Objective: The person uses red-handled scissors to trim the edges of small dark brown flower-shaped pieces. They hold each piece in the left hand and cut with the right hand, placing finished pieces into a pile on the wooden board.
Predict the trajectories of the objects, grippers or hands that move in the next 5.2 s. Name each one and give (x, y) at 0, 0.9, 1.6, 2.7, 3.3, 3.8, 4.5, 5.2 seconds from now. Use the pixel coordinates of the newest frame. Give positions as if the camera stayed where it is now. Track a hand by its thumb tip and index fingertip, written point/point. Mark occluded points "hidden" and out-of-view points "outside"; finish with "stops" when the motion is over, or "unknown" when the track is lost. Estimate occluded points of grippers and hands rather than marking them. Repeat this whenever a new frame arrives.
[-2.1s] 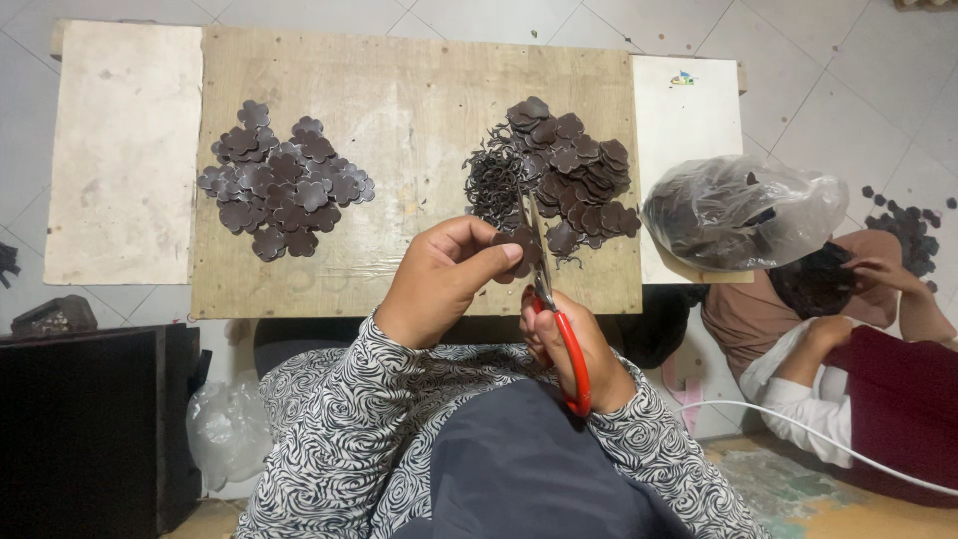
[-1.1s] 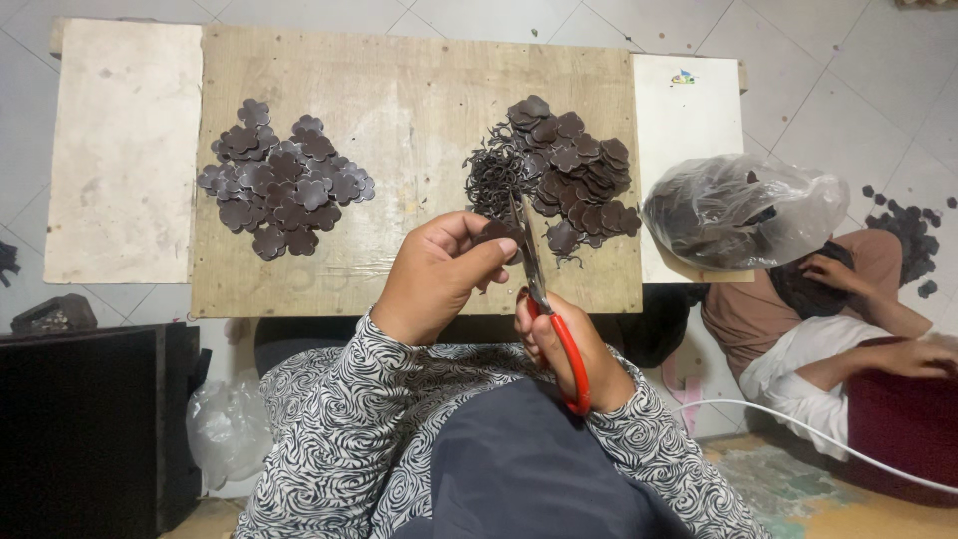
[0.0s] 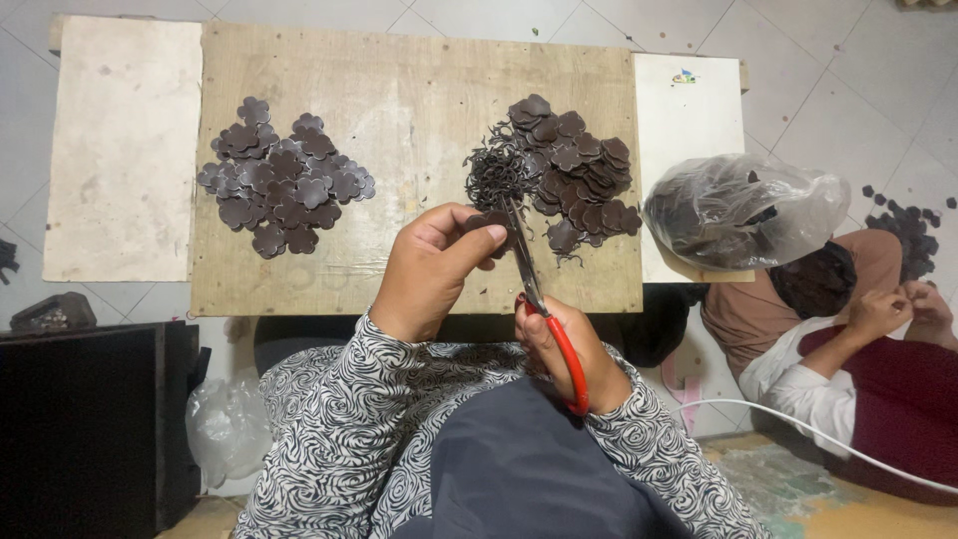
dark brown flower-shaped piece: (489, 234) (495, 237) (503, 234) (504, 239) (500, 246) (501, 247) (503, 245) (501, 253)
left hand: (498, 231)/(496, 231) (504, 240)/(505, 236) (510, 252)/(498, 227) (509, 255)/(489, 233) (506, 264)/(489, 239) (508, 265)/(489, 240) (503, 251)/(497, 246) (509, 262)/(507, 259)
right hand: (530, 317)/(525, 339) (539, 322)/(532, 341) (536, 328)/(514, 328) (537, 328)/(522, 335) (540, 345)/(514, 331) (538, 347)/(514, 332) (540, 339)/(515, 333) (542, 347)/(512, 336)

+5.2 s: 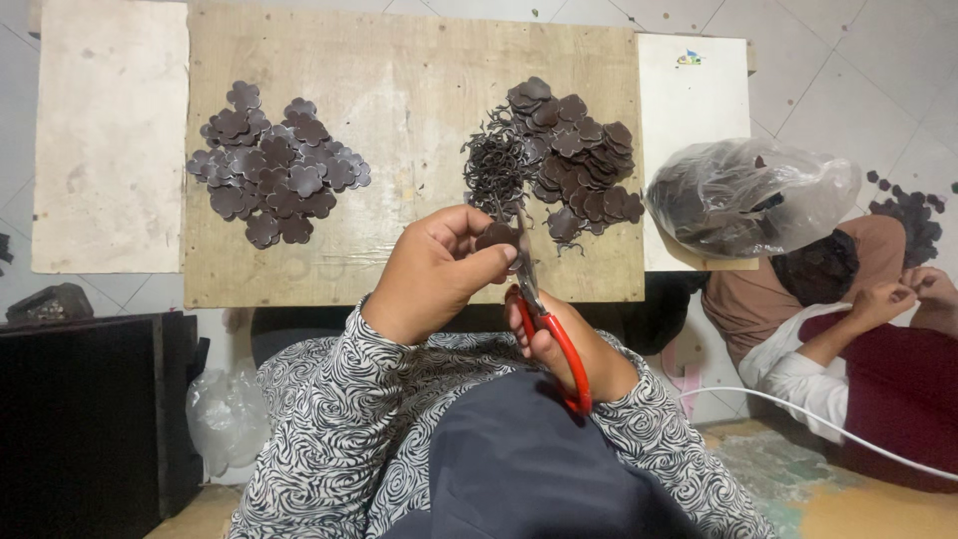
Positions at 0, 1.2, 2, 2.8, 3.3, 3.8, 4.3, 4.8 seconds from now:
dark brown flower-shaped piece: (500, 243) (504, 241) (495, 248) (501, 246) (512, 251) (512, 252) (517, 254) (524, 250)
right hand: (542, 338)/(512, 327) (541, 330)/(519, 325) (539, 344)/(511, 328) (550, 340)/(509, 326) (556, 334)/(503, 323) (550, 326)/(511, 325) (549, 326)/(510, 328) (535, 309)/(518, 320)

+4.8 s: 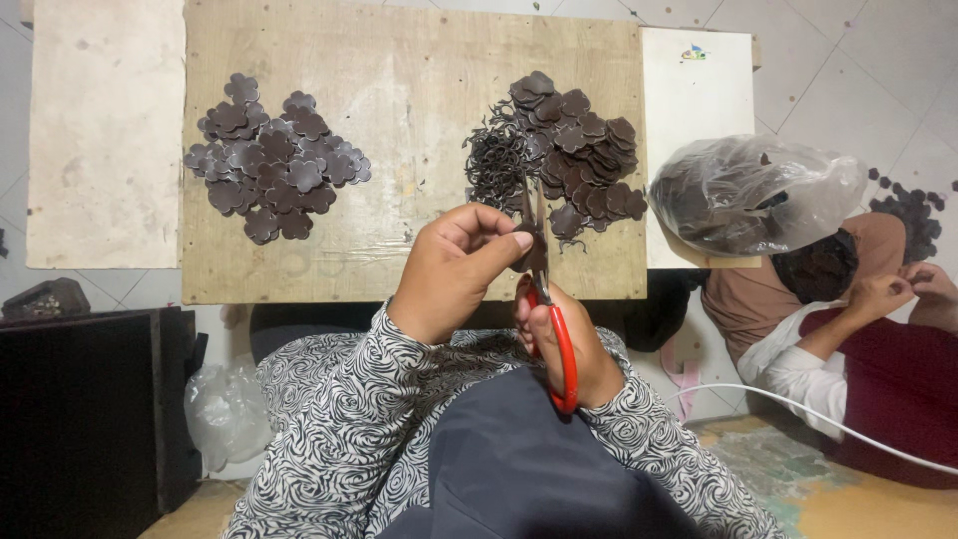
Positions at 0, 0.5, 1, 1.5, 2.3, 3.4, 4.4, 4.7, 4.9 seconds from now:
red-handled scissors: (543, 293) (559, 276) (533, 296) (531, 297) (533, 296) (532, 299) (539, 295) stops
dark brown flower-shaped piece: (527, 247) (508, 243) (496, 246) (492, 246) (491, 235) (485, 241) (507, 228) stops
left hand: (520, 239)/(518, 236) (504, 233)/(505, 226) (497, 236)/(498, 242) (496, 236)/(495, 244) (495, 232)/(496, 238) (495, 240)/(493, 248) (512, 241)/(516, 243) stops
right hand: (538, 307)/(520, 318) (553, 290)/(529, 310) (533, 323)/(511, 321) (533, 322)/(513, 323) (535, 314)/(526, 332) (530, 320)/(517, 330) (539, 315)/(521, 322) stops

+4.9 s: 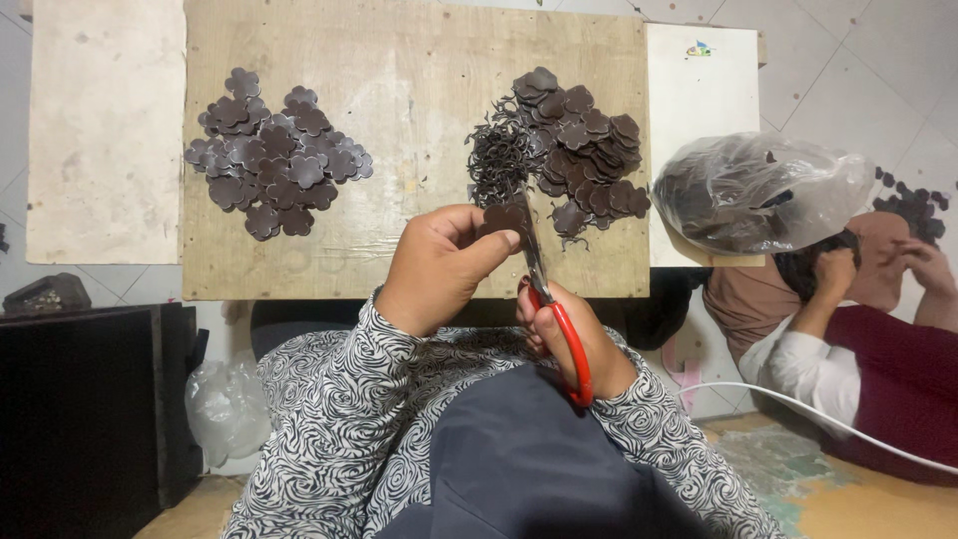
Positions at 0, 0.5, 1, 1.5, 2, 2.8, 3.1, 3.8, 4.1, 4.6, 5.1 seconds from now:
dark brown flower-shaped piece: (506, 222) (501, 217) (506, 220) (503, 220) (503, 220) (504, 225) (506, 225) (506, 231) (513, 237) stops

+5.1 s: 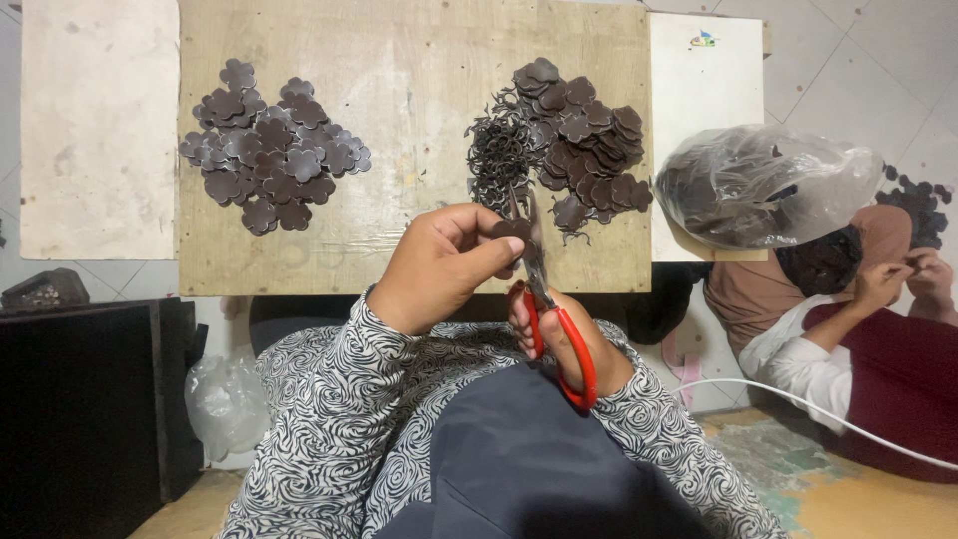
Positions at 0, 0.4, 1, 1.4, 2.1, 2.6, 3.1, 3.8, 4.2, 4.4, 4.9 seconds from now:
dark brown flower-shaped piece: (512, 237) (520, 239) (521, 237) (517, 233) (510, 227) (500, 225) (507, 231) (500, 229) (499, 220) (505, 212) (509, 215)
left hand: (513, 244)/(515, 248) (520, 243)/(522, 246) (519, 239)/(523, 243) (515, 234)/(517, 238) (506, 227)/(508, 236) (495, 220)/(500, 229) (504, 231)/(509, 235) (498, 229)/(502, 235) (495, 218)/(500, 217) (510, 221)/(515, 218) (512, 226)/(515, 234)
right hand: (550, 313)/(521, 324) (554, 313)/(522, 318) (545, 302)/(524, 316) (542, 298)/(526, 317) (540, 299)/(531, 324) (533, 300)/(525, 324) (535, 303)/(520, 321) (538, 301)/(529, 325) stops

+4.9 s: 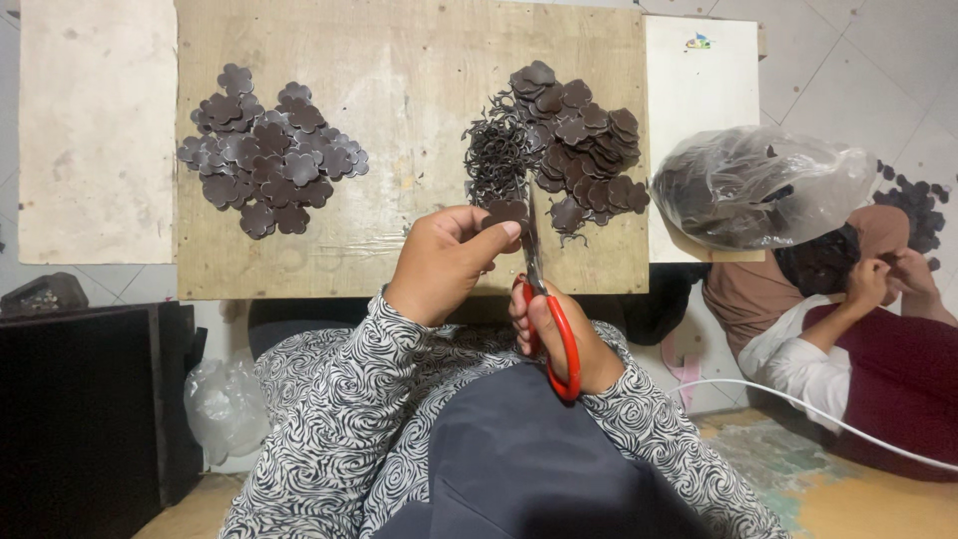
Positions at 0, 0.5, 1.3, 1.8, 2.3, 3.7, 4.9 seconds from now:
dark brown flower-shaped piece: (506, 217) (503, 218) (506, 207) (505, 213) (500, 214) (509, 232) (515, 236)
right hand: (535, 297)/(518, 315) (535, 299)/(523, 322) (535, 299)/(521, 318) (536, 302)/(521, 322) (534, 303)/(527, 326) (535, 316)/(508, 325) (550, 309)/(501, 313)

